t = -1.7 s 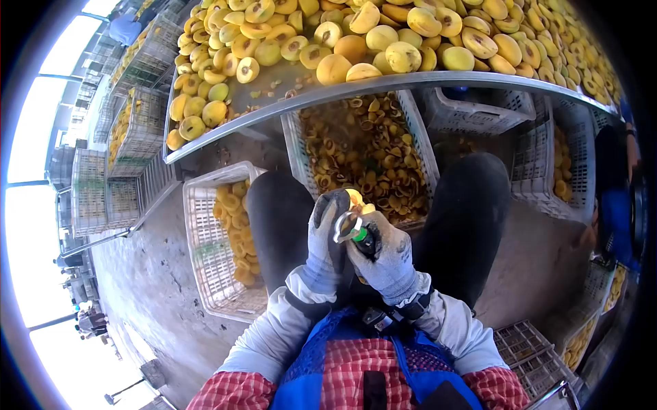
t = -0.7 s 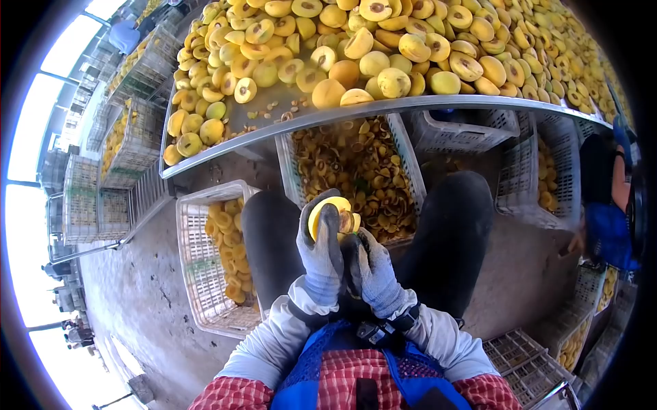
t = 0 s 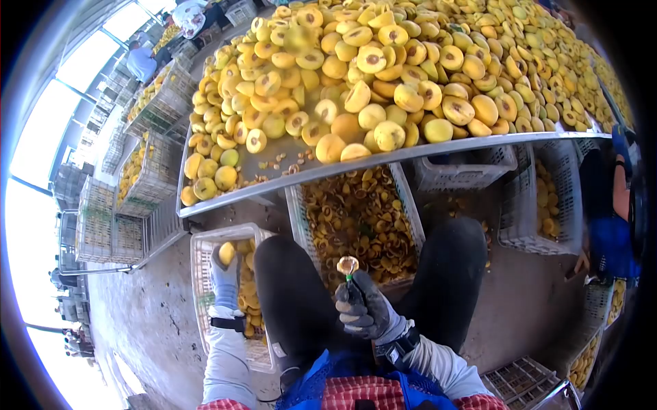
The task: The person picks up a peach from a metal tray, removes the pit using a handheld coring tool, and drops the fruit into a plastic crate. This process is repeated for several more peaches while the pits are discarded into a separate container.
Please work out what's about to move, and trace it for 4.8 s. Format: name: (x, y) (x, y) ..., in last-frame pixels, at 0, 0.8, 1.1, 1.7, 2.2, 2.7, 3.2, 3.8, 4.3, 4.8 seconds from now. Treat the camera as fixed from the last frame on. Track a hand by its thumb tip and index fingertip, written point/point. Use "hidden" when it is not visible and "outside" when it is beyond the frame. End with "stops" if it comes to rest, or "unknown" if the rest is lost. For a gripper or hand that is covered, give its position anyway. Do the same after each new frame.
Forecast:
coring tool with green collar: (349, 278) (372, 239) (372, 237) (327, 198) (303, 203) (319, 153) (371, 236) (368, 232) (353, 247) (355, 267)
orange-yellow peach half: (331, 149) (313, 162) (350, 237) (299, 203) (298, 200) (282, 216) (276, 212) (250, 162) stops
orange-yellow peach half: hidden hidden hidden hidden hidden (294, 145) (294, 145) (314, 138) (339, 215) (342, 242)
left hand: (234, 251)/(228, 243) (324, 167)/(302, 143) (357, 252)/(342, 206) (293, 203)/(278, 179) (276, 194)/(294, 188) (240, 202)/(277, 194) (261, 208)/(259, 193) (319, 153)/(306, 128) (329, 214)/(332, 215) (335, 236)/(344, 230)
right hand: (360, 272)/(346, 295) (377, 239)/(356, 256) (367, 248)/(348, 246) (315, 212)/(315, 193) (290, 212)/(295, 176) (304, 173)/(315, 144) (359, 238)/(359, 226) (367, 236)/(359, 236) (350, 256)/(355, 247) (352, 276)/(354, 263)

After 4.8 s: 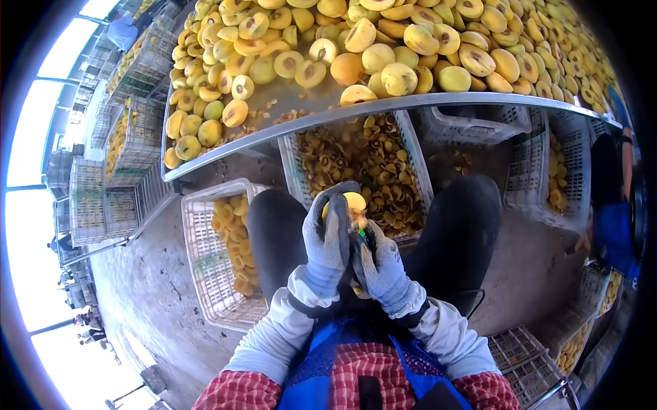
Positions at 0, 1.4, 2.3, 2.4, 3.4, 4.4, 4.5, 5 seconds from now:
coring tool with green collar: (361, 234) (375, 192) (366, 219) (364, 225) (366, 236) (359, 205) (369, 199) (363, 200)
yellow peach half: (310, 73) (323, 56) (358, 196) (356, 203) (272, 245) hidden hidden hidden
pale yellow peach: (398, 79) (398, 79) (398, 79) (398, 79) (398, 79) hidden hidden (320, 80)
left hand: (337, 198)/(348, 190) (323, 72)/(307, 57) (336, 193)/(342, 178) (336, 196)/(344, 183) (255, 235)/(263, 222) (449, 65)/(453, 28) (436, 80)/(441, 54) (312, 69)/(302, 63)
right hand: (358, 245)/(359, 228) (371, 207)/(366, 193) (364, 234)/(367, 222) (362, 239)/(364, 228) (379, 230)/(360, 251) (353, 210)/(348, 218) (362, 203)/(356, 211) (357, 202)/(348, 211)

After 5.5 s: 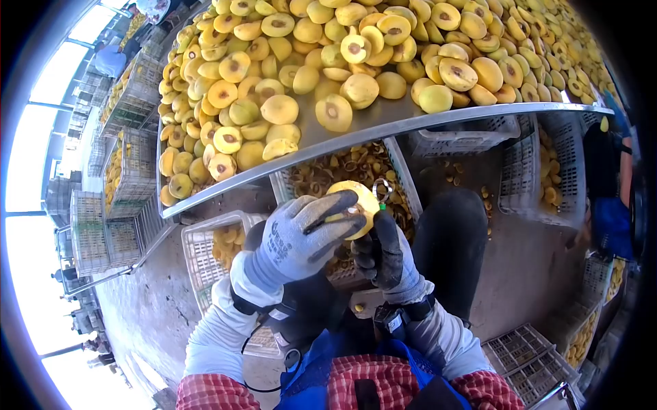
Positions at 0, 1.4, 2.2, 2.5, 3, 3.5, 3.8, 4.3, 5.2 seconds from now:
coring tool with green collar: (382, 206) (343, 282) (349, 272) (347, 272) (350, 274) (352, 286) (357, 276) (316, 281) (371, 245)
yellow peach half: (351, 209) (324, 267) (336, 256) (336, 259) (341, 259) (352, 259) (314, 262) (301, 269) hidden
left hand: (330, 238)/(355, 220) (312, 272)/(305, 250) (341, 249)/(339, 237) (338, 250)/(340, 242) (343, 251)/(344, 239) (329, 241)/(350, 234) (285, 252)/(306, 242) (296, 277)/(290, 250) (302, 216)/(296, 196)
right hand: (381, 214)/(355, 224) (341, 295)/(342, 278) (346, 281)/(338, 282) (346, 281)/(339, 282) (349, 282)/(342, 282) (369, 279)/(357, 311) (370, 267)/(354, 295) (311, 297)/(312, 272) (355, 253)/(352, 261)

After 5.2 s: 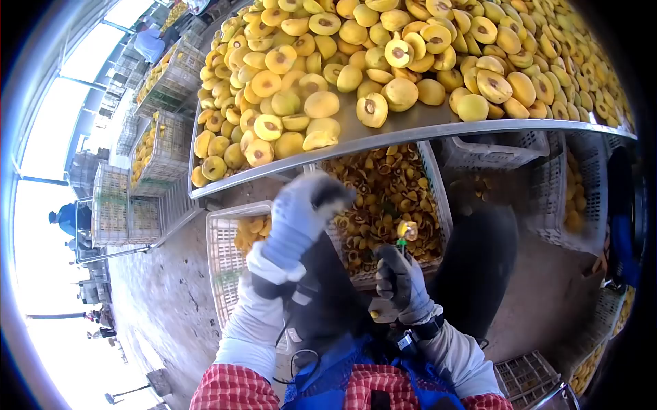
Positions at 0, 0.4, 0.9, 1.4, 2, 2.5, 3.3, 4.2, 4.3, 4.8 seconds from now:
coring tool with green collar: (401, 243) (405, 214) (378, 240) (381, 256) (380, 269) (380, 273) (401, 233) (388, 261) (387, 261) (397, 270)
yellow peach half: (320, 137) (325, 141) (361, 220) (368, 240) (372, 251) (293, 251) hidden hidden hidden hidden
yellow peach half: hidden (323, 128) (323, 128) (323, 128) (323, 128) (323, 128) (321, 119) (371, 241) (371, 244) (360, 249)
left hand: (338, 205)/(335, 184) (328, 138)/(323, 122) (354, 213)/(351, 195) (364, 247)/(365, 222) (378, 242)/(386, 232) (304, 254)/(282, 235) (332, 127)/(319, 110) (376, 240)/(379, 224) (376, 239)/(384, 228) (350, 247)/(356, 234)
right hand: (385, 249)/(381, 257) (398, 221)/(389, 221) (373, 256)/(373, 243) (377, 268)/(378, 259) (383, 274)/(363, 289) (394, 266)/(378, 293) (409, 234)/(390, 252) (382, 269)/(372, 265) (381, 267)/(370, 267) (408, 261)/(391, 294)

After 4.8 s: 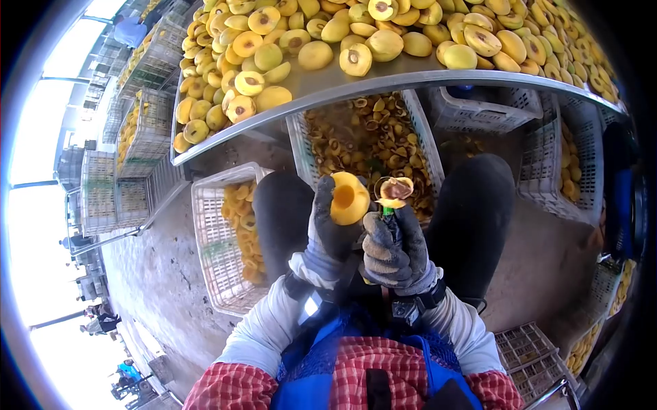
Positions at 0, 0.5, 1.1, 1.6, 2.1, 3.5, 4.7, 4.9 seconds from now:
coring tool with green collar: (387, 211) (368, 192) (407, 165) (388, 182) (385, 205) (381, 217) (367, 231) (366, 235)
large yellow peach half: (273, 98) (274, 94) (311, 71) (363, 167) (363, 189) (367, 195) (364, 206) (361, 206)
left hand: (334, 189)/(340, 177) (282, 100)/(259, 102) (320, 87)/(308, 68) (361, 170)/(355, 144) (360, 187)/(359, 160) (374, 190)/(367, 170) (354, 194)/(369, 188) (361, 198)/(363, 185)
right hand: (399, 202)/(382, 238) (378, 193)/(358, 215) (407, 167)/(388, 179) (380, 191)/(388, 188) (378, 219)/(378, 204) (374, 224)/(367, 225) (381, 220)/(366, 253) (380, 223)/(360, 257)

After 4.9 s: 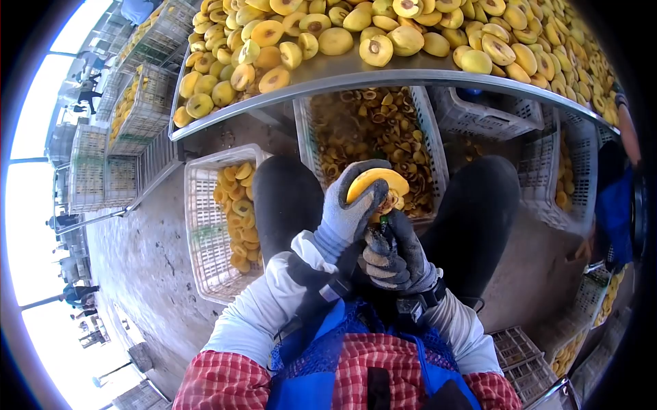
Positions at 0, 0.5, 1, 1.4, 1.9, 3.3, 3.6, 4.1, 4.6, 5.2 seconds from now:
coring tool with green collar: (383, 219) (398, 206) (381, 186) (397, 157) (368, 180) (389, 162) (402, 156) (388, 191) (386, 206) (382, 212)
orange-yellow peach half: (274, 80) (274, 80) (274, 80) (308, 90) (354, 162) hidden hidden hidden hidden hidden
large yellow peach half: (377, 191) (333, 188) hidden hidden hidden hidden hidden hidden hidden hidden
yellow peach half: (242, 77) (242, 77) (242, 77) (242, 77) (242, 77) (286, 79) (371, 165) (367, 177) (371, 185) (377, 183)
left hand: (382, 182)/(382, 169) (306, 176)/(323, 170) (263, 94)/(246, 95) (314, 84)/(310, 70) (346, 147)/(352, 140) (294, 63)/(293, 67) (354, 149)/(364, 152) (353, 160)/(359, 151) (368, 174)/(363, 159) (388, 180)/(385, 162)
right hand: (396, 209)/(377, 242) (409, 200)/(394, 225) (382, 193)/(368, 194) (392, 166)/(382, 164) (369, 193)/(370, 185) (379, 174)/(379, 166) (380, 174)/(385, 154) (385, 204)/(388, 197) (384, 219)/(380, 197) (394, 207)/(376, 237)

